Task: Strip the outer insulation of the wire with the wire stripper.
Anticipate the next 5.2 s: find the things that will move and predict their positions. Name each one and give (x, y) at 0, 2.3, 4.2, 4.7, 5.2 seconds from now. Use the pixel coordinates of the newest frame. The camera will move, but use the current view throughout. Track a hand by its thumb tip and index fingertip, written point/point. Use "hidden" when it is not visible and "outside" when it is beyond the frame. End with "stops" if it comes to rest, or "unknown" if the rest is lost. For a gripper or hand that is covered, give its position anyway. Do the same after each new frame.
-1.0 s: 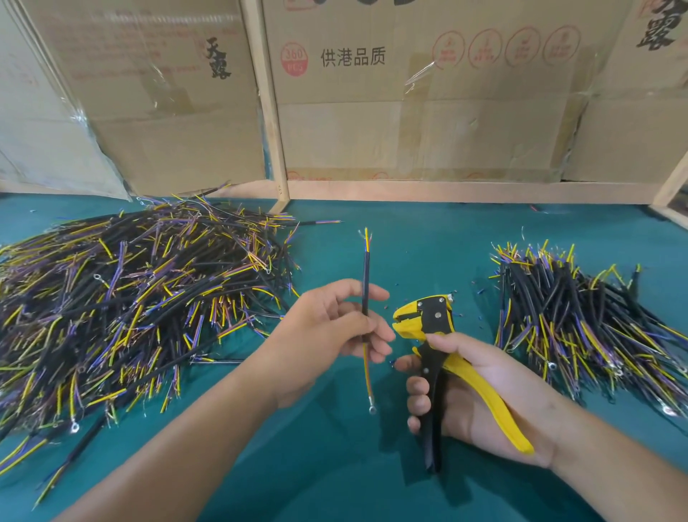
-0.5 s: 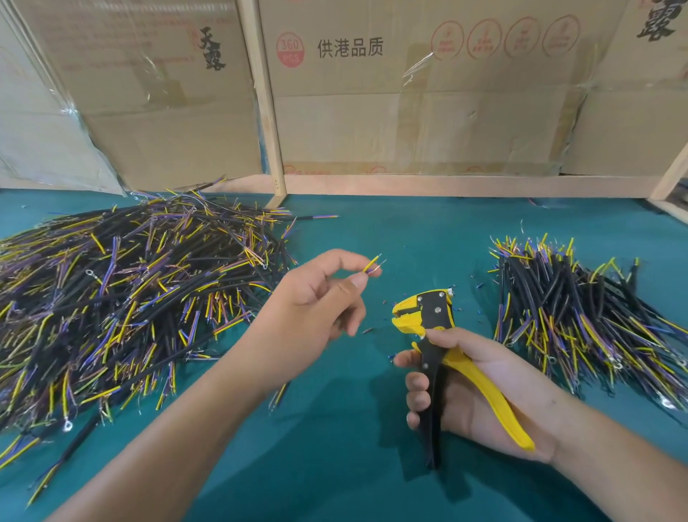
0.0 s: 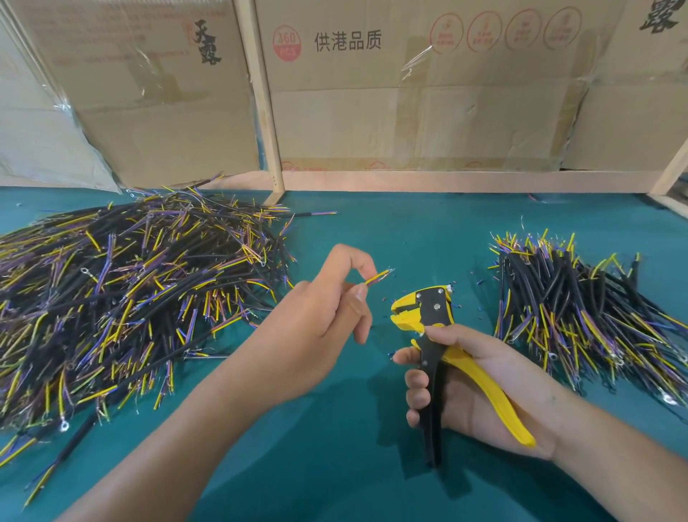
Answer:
yellow and black wire stripper: (441, 346) (444, 339) (454, 353) stops
black wire with colored leads: (342, 301) (356, 301) (365, 307) (375, 306) (375, 304)
left hand: (363, 291)/(373, 288) (375, 304)/(375, 300) (378, 316)/(375, 296) (373, 302)/(382, 313) (373, 304)/(382, 311)
right hand: (418, 333)/(394, 366) (410, 348)/(394, 369) (423, 368)/(409, 381) unknown

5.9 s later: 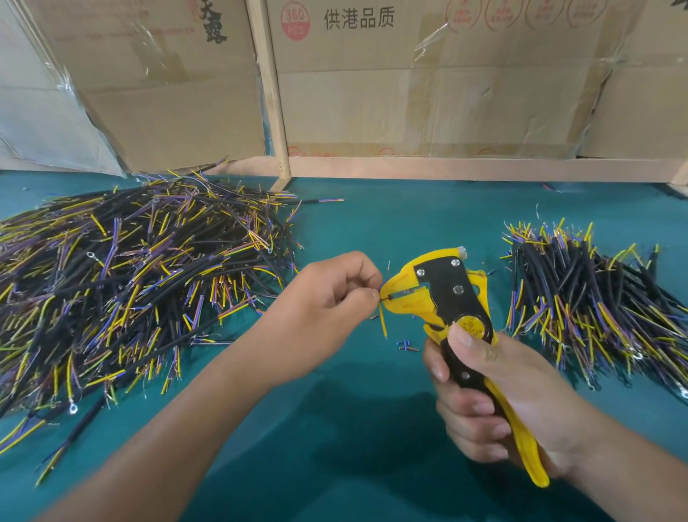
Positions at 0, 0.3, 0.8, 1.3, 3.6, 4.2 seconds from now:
yellow and black wire stripper: (471, 334) (485, 341) (470, 327) (462, 354) (463, 323) (454, 330)
black wire with colored leads: (375, 297) (351, 297) (342, 296) (345, 309) (321, 293) (322, 289)
left hand: (371, 293)/(377, 303) (348, 291)/(352, 301) (357, 304)/(355, 307) (374, 321)/(365, 327) (354, 299)/(341, 298) (359, 276)/(369, 290)
right hand: (460, 338)/(442, 380) (480, 348)/(453, 379) (433, 336)/(414, 354) (430, 380)/(402, 390) (414, 318)/(381, 334) (441, 329)/(386, 349)

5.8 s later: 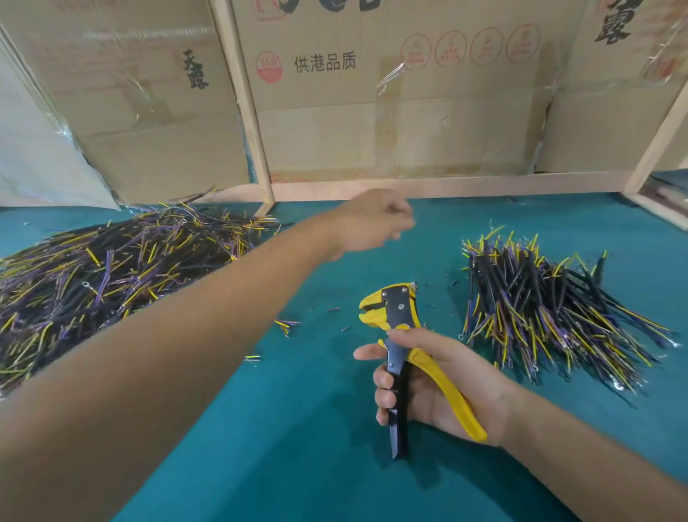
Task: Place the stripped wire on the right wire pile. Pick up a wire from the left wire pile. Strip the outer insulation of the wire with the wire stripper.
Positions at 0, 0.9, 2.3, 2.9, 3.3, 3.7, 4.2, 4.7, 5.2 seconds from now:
yellow and black wire stripper: (404, 343) (402, 343) (401, 338) (406, 336) (410, 328) (411, 327) (408, 329) (410, 336) (409, 335)
black wire with colored leads: hidden hidden (359, 335) (380, 340) (368, 302) (373, 305) (373, 308) (353, 310) (349, 308)
left hand: (410, 222)/(409, 225) (237, 320)/(231, 319) (354, 293)/(355, 304) (370, 298)/(348, 323) (369, 285)/(372, 299) (375, 294)/(380, 304) (375, 293)/(373, 311) (326, 247)/(336, 263) (299, 235)/(316, 252)
right hand: (371, 334)/(344, 362) (379, 338)/(352, 365) (382, 346)/(352, 360) (383, 363)/(366, 355) (380, 352)/(378, 347) (378, 350)/(380, 343) (374, 348)/(384, 356) (371, 354)/(386, 364) (372, 355)/(383, 368)

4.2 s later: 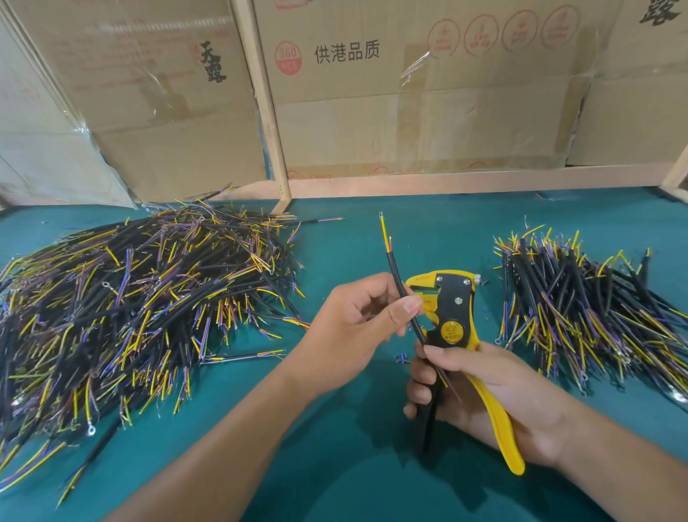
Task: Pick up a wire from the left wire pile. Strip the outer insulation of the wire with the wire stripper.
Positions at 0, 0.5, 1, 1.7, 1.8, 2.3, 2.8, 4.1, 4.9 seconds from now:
yellow and black wire stripper: (451, 335) (455, 343) (455, 342) (456, 338) (456, 338) (461, 340) (461, 338) (471, 327) (476, 327)
black wire with colored leads: (411, 312) (393, 314) (388, 312) (384, 300) (382, 300) (370, 301) (347, 309) (416, 327) (408, 336)
left hand: (414, 296)/(408, 314) (362, 246)/(375, 263) (332, 233)/(353, 252) (352, 247)/(356, 252) (345, 244)/(351, 249) (321, 243)/(328, 254) (299, 242)/(313, 248) (416, 324)/(430, 324) (426, 336)/(436, 325)
right hand: (414, 356)/(424, 363) (413, 362)/(428, 373) (414, 364)/(427, 378) (417, 350)/(420, 365) (416, 352)/(420, 365) (420, 359)/(416, 362) (429, 366)/(403, 358) (429, 338)/(419, 344) (429, 337)/(426, 344)

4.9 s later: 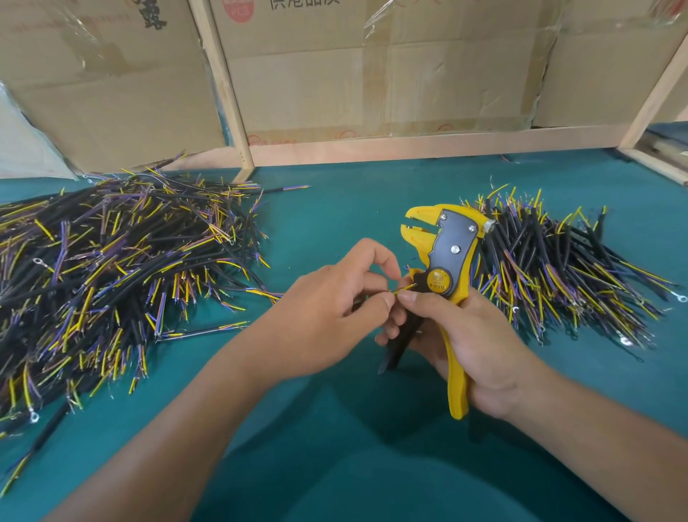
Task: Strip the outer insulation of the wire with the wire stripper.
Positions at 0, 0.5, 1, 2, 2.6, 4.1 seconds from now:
yellow and black wire stripper: (439, 284) (449, 276) (448, 273) (443, 280) (440, 281) (423, 294)
black wire with colored leads: (371, 297) (359, 286) (375, 282) (383, 283) (360, 269) (326, 259)
left hand: (389, 296)/(399, 284) (388, 278)/(387, 288) (384, 274)/(390, 281) (381, 269)/(382, 279) (359, 258)/(359, 266) (349, 244)/(341, 230)
right hand: (393, 297)/(390, 304) (400, 287)/(400, 292) (399, 291)/(399, 295) (403, 294)/(402, 299) (402, 295)/(398, 297) (392, 316)/(382, 329)

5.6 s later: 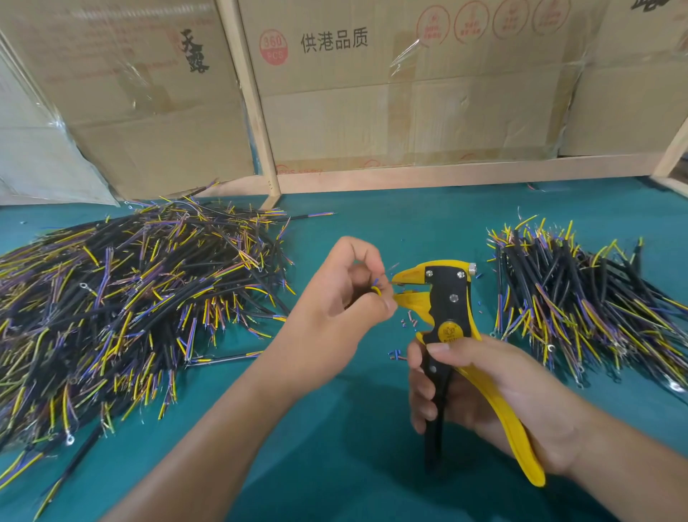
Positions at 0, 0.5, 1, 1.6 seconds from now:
black wire with colored leads: (365, 292) (371, 286) (372, 294) (380, 299)
left hand: (389, 302)/(382, 282) (387, 303)/(391, 274) (379, 311)/(393, 263) (384, 313)/(400, 267)

